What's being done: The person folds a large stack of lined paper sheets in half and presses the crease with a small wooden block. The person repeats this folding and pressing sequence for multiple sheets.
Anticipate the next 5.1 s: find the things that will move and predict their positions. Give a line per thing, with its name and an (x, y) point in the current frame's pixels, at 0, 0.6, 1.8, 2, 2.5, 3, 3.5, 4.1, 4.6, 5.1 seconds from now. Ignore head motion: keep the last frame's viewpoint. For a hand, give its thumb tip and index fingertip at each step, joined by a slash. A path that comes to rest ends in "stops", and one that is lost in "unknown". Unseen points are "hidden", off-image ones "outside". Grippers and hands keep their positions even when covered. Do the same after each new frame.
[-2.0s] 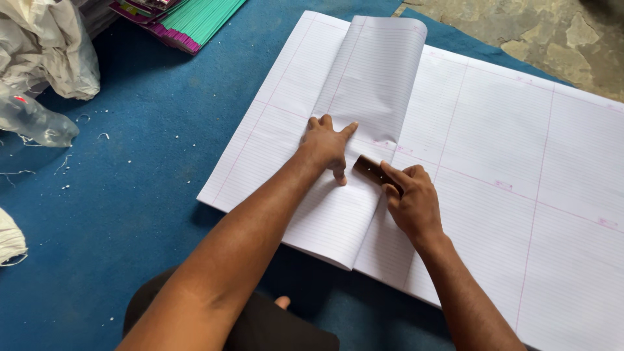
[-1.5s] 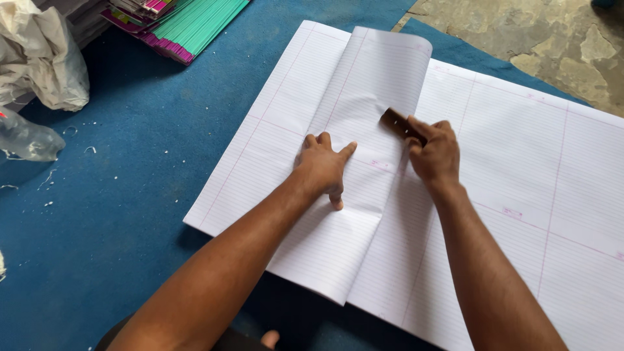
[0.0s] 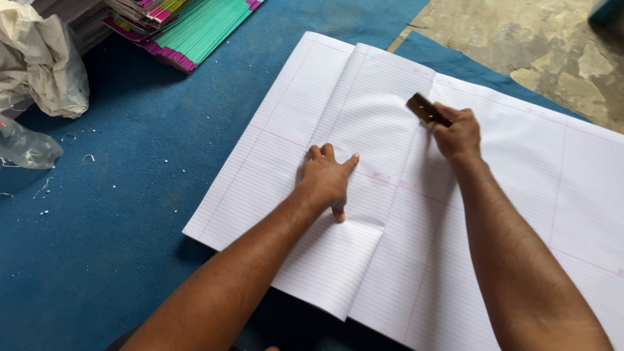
small wooden block: (427, 111) (403, 183) outside outside (503, 315) outside outside outside stops
narrow folded bunch of lined sheets: (358, 175) (359, 174) (360, 181) (359, 178) (351, 174) (353, 173) (350, 169) (349, 165) (385, 148) (323, 164)
left hand: (341, 223)/(356, 156) (344, 228)/(361, 160) (343, 231)/(358, 163) (344, 228)/(355, 166) (387, 235)/(363, 198) (392, 225)/(375, 185) (377, 215)/(373, 185) (357, 179)/(352, 171) (358, 136)/(366, 136) (284, 161)/(287, 154)
right hand: (431, 126)/(435, 106) (405, 187)/(404, 165) (365, 337)/(349, 311) (367, 334)/(352, 307) (479, 302)/(496, 276) outside outside (526, 298)/(539, 277) (421, 210)/(407, 208) (339, 226)/(355, 211)

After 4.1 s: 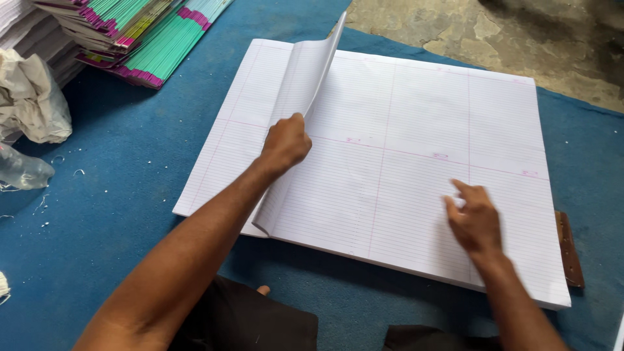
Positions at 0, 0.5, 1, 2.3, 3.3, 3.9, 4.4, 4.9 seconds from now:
narrow folded bunch of lined sheets: (295, 127) (317, 106) (277, 134) (161, 152) (159, 160) (150, 160) stops
left hand: (301, 132)/(297, 129) (287, 91)/(296, 94) (245, 136)/(247, 132) (119, 158)/(118, 144) (108, 174)/(106, 162) (178, 145)/(173, 133) (271, 161)/(264, 148) (359, 200)/(357, 188)
right hand: (446, 199)/(454, 183) (351, 144)/(350, 155) (295, 175)/(309, 166) (257, 179)/(276, 157) (261, 180)/(278, 157) (265, 175)/(279, 155) (379, 186)/(385, 172) (544, 242)/(569, 235)

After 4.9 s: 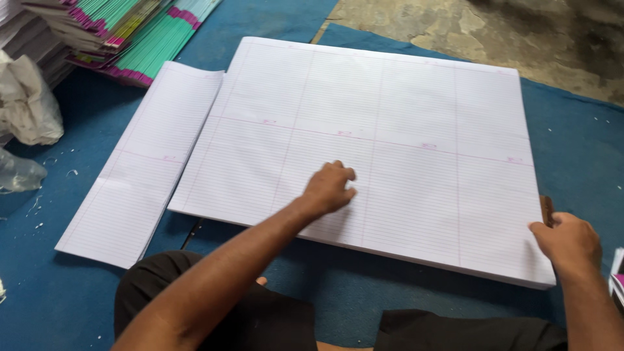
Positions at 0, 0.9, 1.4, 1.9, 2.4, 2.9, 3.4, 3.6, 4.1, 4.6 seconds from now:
left hand: (353, 191)/(352, 180) (408, 223)/(420, 200) (419, 221)/(422, 214) (503, 234)/(490, 213) (513, 226)/(501, 209) (508, 219)/(497, 204) (508, 219)/(501, 206) (508, 219)/(501, 205) (508, 217)/(501, 205) (511, 184)/(499, 187)
right hand: (532, 228)/(556, 221) (526, 247)/(535, 252) (534, 247)/(544, 248) (534, 249)/(541, 248) (542, 261)/(541, 270) (540, 279)/(545, 293) (538, 276)/(545, 281) (540, 275)/(544, 280) (548, 265)/(547, 267) (532, 264)/(544, 291)

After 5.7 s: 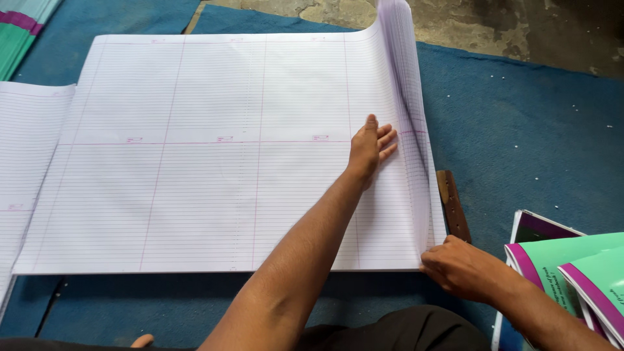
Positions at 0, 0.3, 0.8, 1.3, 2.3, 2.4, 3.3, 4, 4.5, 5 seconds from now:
left hand: (370, 117)/(375, 123) (398, 122)/(381, 117) (405, 129)/(381, 117) (403, 130)/(381, 115) (411, 135)/(403, 124) (409, 134)/(403, 124) (416, 138)/(407, 129) (412, 139)/(406, 126) (413, 133)/(412, 136) (410, 139)/(407, 144)

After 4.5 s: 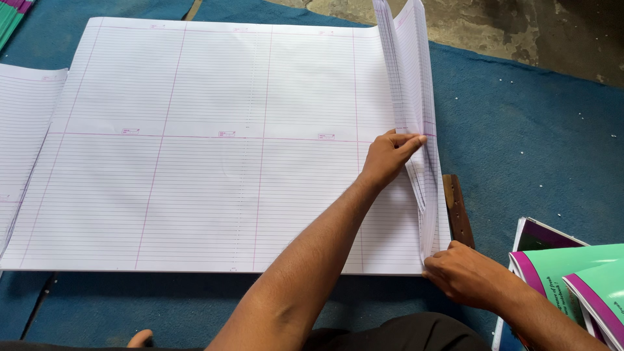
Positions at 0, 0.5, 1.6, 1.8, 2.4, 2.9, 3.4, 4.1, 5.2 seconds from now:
wide bunch of lined sheets: (263, 138) (264, 138) (264, 140) (265, 140) (267, 140) (264, 145) (246, 141) (195, 137) (172, 134)
left hand: (423, 139)/(421, 142) (419, 145)/(415, 150) (422, 139)/(392, 107) (416, 138)/(392, 114) (425, 135)/(405, 151) (332, 137)/(329, 143) (229, 150)/(230, 151) (128, 140)/(120, 139) (72, 138)/(64, 142)
right hand: (424, 277)/(441, 285) (424, 278)/(442, 283) (445, 180)/(440, 186) (451, 190)/(452, 195) (415, 175)/(420, 186) (330, 176)/(336, 183) (304, 158)/(335, 128) (237, 157)/(270, 117) (224, 134)/(240, 109)

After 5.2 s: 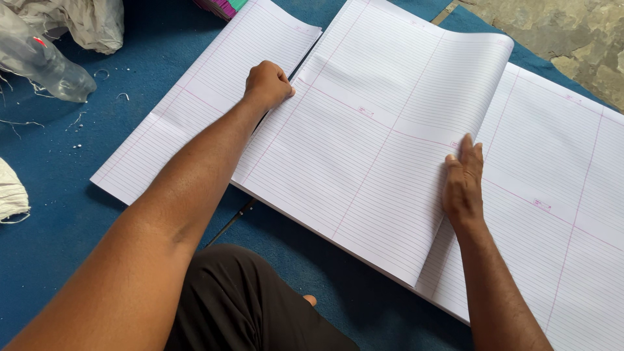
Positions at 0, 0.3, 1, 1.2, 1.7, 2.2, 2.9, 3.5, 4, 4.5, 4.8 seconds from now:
small wooden block: outside outside outside outside outside outside outside outside (552, 230) (429, 231) (440, 208)
wide bunch of lined sheets: (388, 130) (388, 130) (387, 132) (386, 131) (383, 132) stops
left hand: (294, 92)/(289, 94) (292, 92)/(289, 90) (289, 89)/(289, 91) (299, 93)/(306, 80) (396, 194)/(404, 148) (392, 194)/(417, 144) (389, 191)/(413, 142) stops
right hand: (449, 156)/(466, 135) (446, 159)/(467, 138) (435, 164)/(455, 145) (434, 163)/(454, 144) (433, 165)/(455, 145) (479, 193)/(491, 180) outside outside (546, 239)/(554, 208) (427, 240)/(420, 212) (435, 219)/(434, 196)

